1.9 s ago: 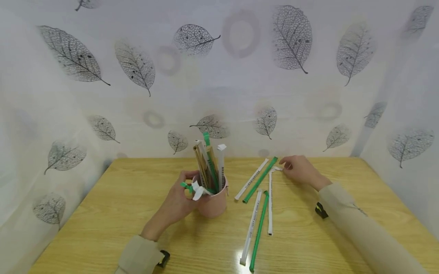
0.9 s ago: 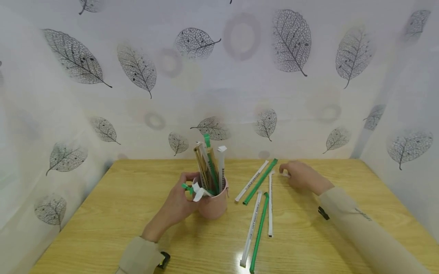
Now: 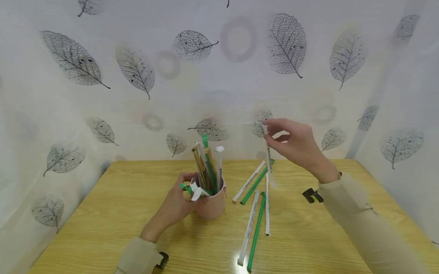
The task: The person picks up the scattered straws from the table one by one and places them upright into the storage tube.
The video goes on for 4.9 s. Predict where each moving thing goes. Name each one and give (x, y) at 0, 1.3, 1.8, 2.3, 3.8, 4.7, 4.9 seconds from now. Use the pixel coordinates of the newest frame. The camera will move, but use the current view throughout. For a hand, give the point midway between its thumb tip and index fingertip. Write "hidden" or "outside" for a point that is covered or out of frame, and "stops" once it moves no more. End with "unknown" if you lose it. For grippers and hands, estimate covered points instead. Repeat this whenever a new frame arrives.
white paper-wrapped straw: (269, 155) (221, 171) (200, 179) stops
white paper-wrapped straw: (268, 203) (268, 203) (268, 203) (268, 203) (281, 183) (241, 146) (233, 144)
right hand: (265, 132) (221, 153) (221, 165) (240, 155) (274, 149) (249, 120) (240, 120)

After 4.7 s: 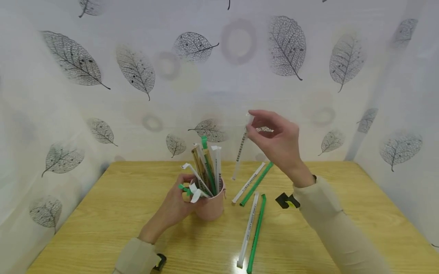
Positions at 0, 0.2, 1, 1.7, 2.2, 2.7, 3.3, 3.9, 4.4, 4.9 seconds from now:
white paper-wrapped straw: (241, 148) (233, 145) (220, 173) (217, 171) stops
green paper-wrapped straw: (257, 233) (257, 233) (257, 233) (257, 233) (257, 233) (263, 234) (273, 209) (260, 165) (237, 149) (225, 162)
right hand: (250, 122) (241, 121) (220, 152) (229, 161) (262, 190) (263, 199) (272, 175) (268, 137) (248, 121) (229, 136)

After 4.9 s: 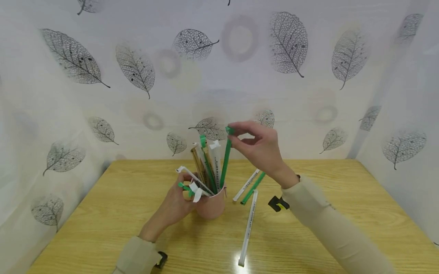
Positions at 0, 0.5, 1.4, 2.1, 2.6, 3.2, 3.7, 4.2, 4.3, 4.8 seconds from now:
green paper-wrapped straw: (226, 161) (222, 176) (222, 172) stops
white paper-wrapped straw: (249, 228) (249, 228) (249, 228) (249, 228) (260, 228) (267, 216) (262, 183) (244, 157) (242, 154) (225, 155)
right hand: (230, 135) (221, 158) (240, 163) (251, 200) (253, 197) (256, 184) (258, 155) (246, 133) (244, 130) (229, 130)

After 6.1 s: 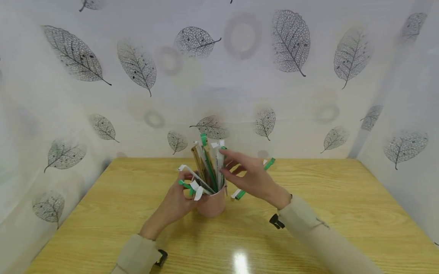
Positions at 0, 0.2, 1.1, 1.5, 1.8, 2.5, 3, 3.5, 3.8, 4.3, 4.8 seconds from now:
green paper-wrapped straw: (241, 193) (241, 193) (255, 179) (260, 182) (271, 185) (268, 173) (250, 156) (229, 155) (225, 164) (222, 177) (222, 178)
right hand: (222, 164) (231, 156) (270, 163) (269, 164) (275, 162) (274, 143) (260, 126) (238, 129) (230, 142) (223, 163) (222, 169)

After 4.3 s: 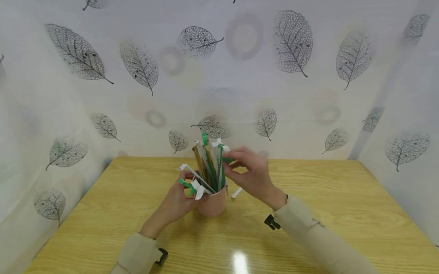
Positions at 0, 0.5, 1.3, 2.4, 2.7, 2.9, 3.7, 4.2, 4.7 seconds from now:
white paper-wrapped straw: (238, 192) (238, 192) (238, 192) (268, 185) (265, 181) (264, 180) (232, 156) (223, 166) (225, 178)
right hand: (224, 163) (224, 169) (241, 178) (251, 193) (250, 174) (249, 162) (242, 133) (229, 147) (225, 166)

